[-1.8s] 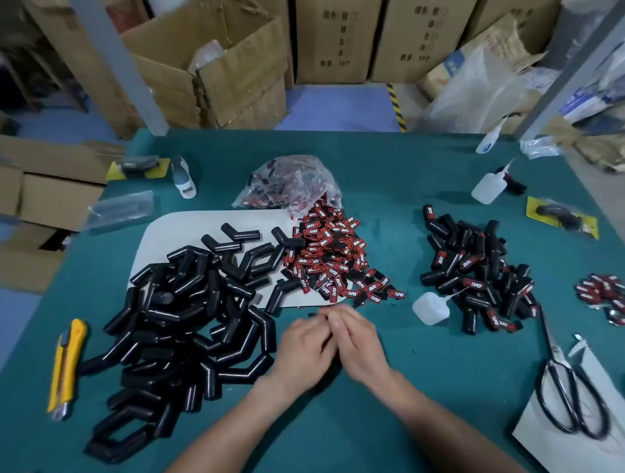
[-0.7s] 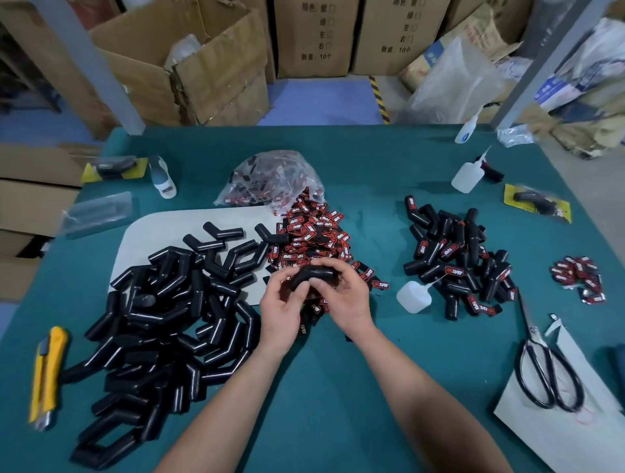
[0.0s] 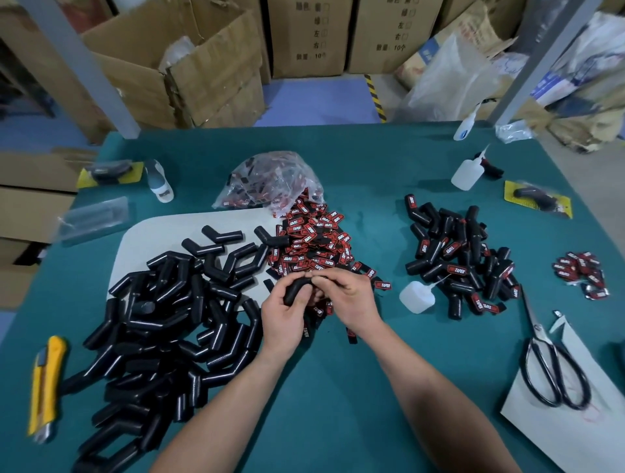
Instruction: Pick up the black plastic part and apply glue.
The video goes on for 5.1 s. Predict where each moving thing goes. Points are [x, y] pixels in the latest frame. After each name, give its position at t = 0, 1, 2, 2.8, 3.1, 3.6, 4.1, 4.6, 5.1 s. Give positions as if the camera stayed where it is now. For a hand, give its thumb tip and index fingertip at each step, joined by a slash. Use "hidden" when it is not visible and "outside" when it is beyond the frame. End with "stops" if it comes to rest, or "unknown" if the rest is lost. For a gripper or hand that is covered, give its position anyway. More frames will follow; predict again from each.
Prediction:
white squeeze glue bottle: [417, 297] [367, 277] [388, 258] [386, 267] stops
left hand: [307, 285]/[306, 273] [304, 281]/[293, 269] [305, 280]/[292, 264] [307, 284]/[297, 268] stops
right hand: [316, 278]/[312, 272] [354, 281]/[359, 266] [386, 256]/[382, 257] [386, 262]/[384, 266] stops

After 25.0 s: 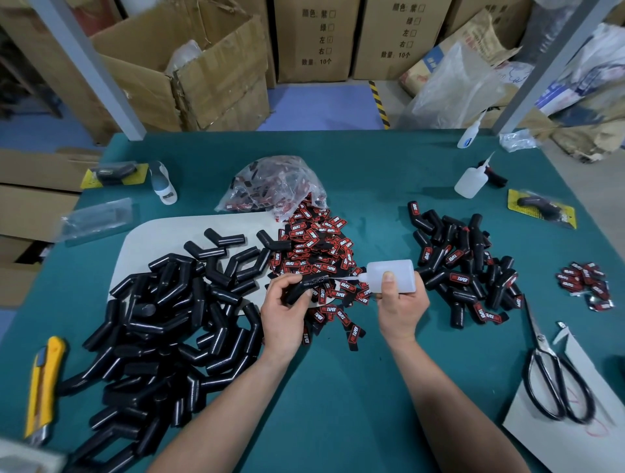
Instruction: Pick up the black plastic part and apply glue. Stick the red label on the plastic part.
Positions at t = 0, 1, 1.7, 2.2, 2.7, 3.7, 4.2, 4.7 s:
black angled plastic part: [305, 283] [306, 284] [306, 283] [305, 283] [304, 282] [284, 280] [282, 282] [292, 284]
white squeeze glue bottle: [390, 277] [386, 277] [383, 279] [388, 277] [392, 277] [384, 261] stops
left hand: [308, 292]/[301, 276] [310, 293]/[305, 277] [309, 291]/[300, 277] [310, 291]/[301, 277] [308, 290]/[298, 276] [289, 285]/[282, 269] [285, 289]/[277, 275] [297, 288]/[287, 276]
right hand: [390, 272]/[390, 280] [385, 273]/[387, 281] [382, 274]/[386, 283] [388, 272]/[390, 282] [392, 270]/[390, 276] [373, 266]/[393, 251] [304, 339]/[306, 322] [306, 326]/[307, 320]

